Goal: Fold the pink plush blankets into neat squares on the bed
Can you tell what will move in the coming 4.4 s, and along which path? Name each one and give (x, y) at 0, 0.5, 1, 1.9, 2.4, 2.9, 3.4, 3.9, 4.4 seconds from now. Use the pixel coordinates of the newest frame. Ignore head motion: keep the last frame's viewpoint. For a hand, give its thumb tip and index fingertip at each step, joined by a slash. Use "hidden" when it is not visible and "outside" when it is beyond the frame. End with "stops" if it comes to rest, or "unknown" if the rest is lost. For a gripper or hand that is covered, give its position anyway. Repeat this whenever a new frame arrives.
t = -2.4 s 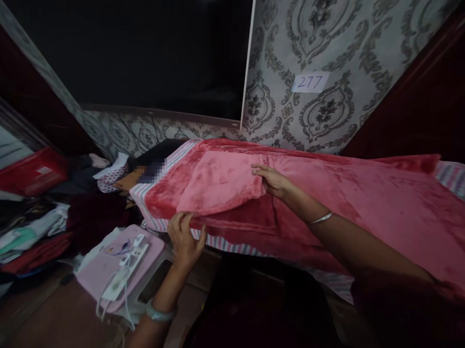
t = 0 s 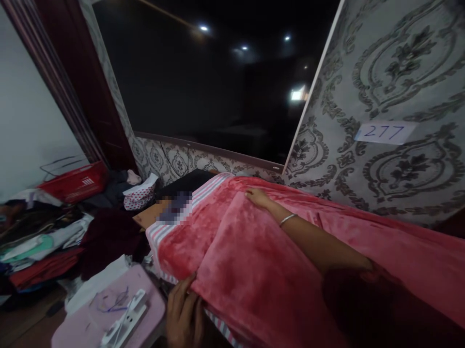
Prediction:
small folded pink plush blanket: (254, 266) (251, 260) (252, 257) (253, 261) (249, 264) (250, 258) (251, 251) (257, 250) (317, 250)
left hand: (195, 299)/(204, 291) (190, 299)/(197, 294) (199, 298)/(195, 287) (194, 284)/(191, 286) (192, 282)/(187, 276) unknown
right hand: (245, 195)/(243, 197) (238, 190)/(243, 193) (239, 194)/(245, 197) (241, 195)/(248, 197) (239, 194)/(241, 197) (243, 214)/(245, 200) (268, 225)/(272, 211) (285, 272)/(282, 247) (303, 211)/(292, 206)

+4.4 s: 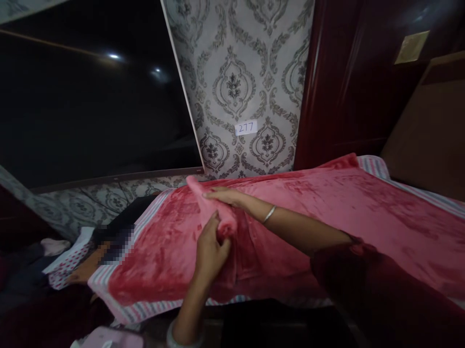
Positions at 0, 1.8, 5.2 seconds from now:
small folded pink plush blanket: (217, 217) (274, 223) (259, 229)
left hand: (225, 236)/(221, 218) (233, 247)/(232, 244) (215, 234)/(208, 228)
right hand: (204, 199)/(204, 198) (314, 220)/(308, 210) (319, 234)/(313, 226)

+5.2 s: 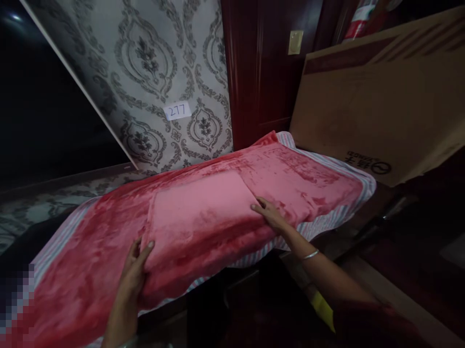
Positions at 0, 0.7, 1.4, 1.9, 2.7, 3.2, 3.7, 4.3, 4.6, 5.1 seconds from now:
small folded pink plush blanket: (203, 217) (209, 214) (199, 216) (202, 211) (203, 213) (206, 214) (210, 217) (214, 217) stops
left hand: (156, 239)/(149, 235) (151, 245)/(157, 249) (142, 234)/(135, 235) (196, 189)/(192, 183) (196, 192)/(191, 185) (197, 192)/(192, 185) (198, 193)/(193, 185) (173, 195)/(169, 193) (160, 196)/(157, 198) (155, 199)/(155, 200)
right hand: (251, 205)/(248, 199) (253, 205)/(259, 209) (250, 206)/(248, 205) (247, 189)/(242, 195) (234, 174)/(235, 178) (232, 172)/(232, 176) (235, 174)/(231, 174) (234, 173)/(229, 173) (229, 175)/(225, 173) (237, 176)/(235, 172)

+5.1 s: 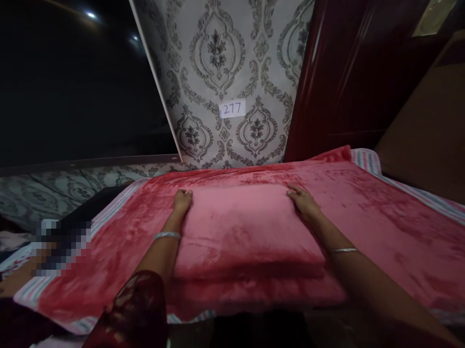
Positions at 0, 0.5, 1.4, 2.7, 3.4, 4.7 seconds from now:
small folded pink plush blanket: (243, 227) (242, 223) (242, 219) (234, 226) stops
left hand: (190, 192)/(189, 193) (184, 236)/(179, 227) (187, 273)/(188, 250) (221, 199)/(216, 190) (208, 195)/(200, 189) (246, 275)/(252, 248)
right hand: (286, 192)/(283, 185) (302, 232)/(299, 222) (305, 268)/(299, 239) (247, 195)/(251, 188) (261, 192)/(264, 186) (232, 196)/(230, 189)

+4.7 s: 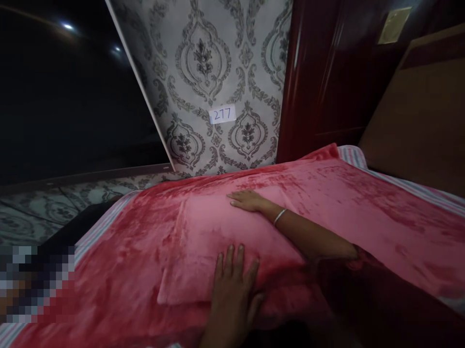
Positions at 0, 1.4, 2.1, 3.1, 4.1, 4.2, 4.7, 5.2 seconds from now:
left hand: (254, 289)/(257, 258) (225, 296)/(224, 266) (217, 279)/(226, 257) (277, 195)/(276, 188) (259, 222)/(264, 208) (254, 212)/(257, 200) (246, 200)/(246, 192) (242, 222)/(248, 215)
right hand: (230, 203)/(227, 196) (193, 209)/(190, 203) (276, 263)/(262, 238) (275, 271)/(263, 240) (249, 282)/(231, 264) (250, 283)/(232, 264) (248, 281)/(231, 262) (219, 291)/(203, 270)

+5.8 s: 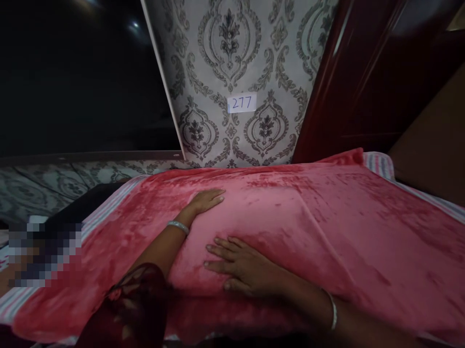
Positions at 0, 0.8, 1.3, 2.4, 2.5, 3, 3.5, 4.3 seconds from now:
left hand: (223, 198)/(223, 192) (216, 232)/(221, 214) (211, 200)/(211, 193) (305, 285)/(321, 269) (306, 284)/(322, 269) (306, 284)/(323, 273) (309, 295)/(328, 289) (306, 293)/(322, 288)
right hand: (221, 292)/(204, 266) (185, 312)/(170, 283) (187, 309)/(171, 282) (266, 208)/(258, 195) (267, 201)/(260, 190) (264, 195)/(256, 185) (240, 205)/(232, 195) (273, 210)/(267, 195)

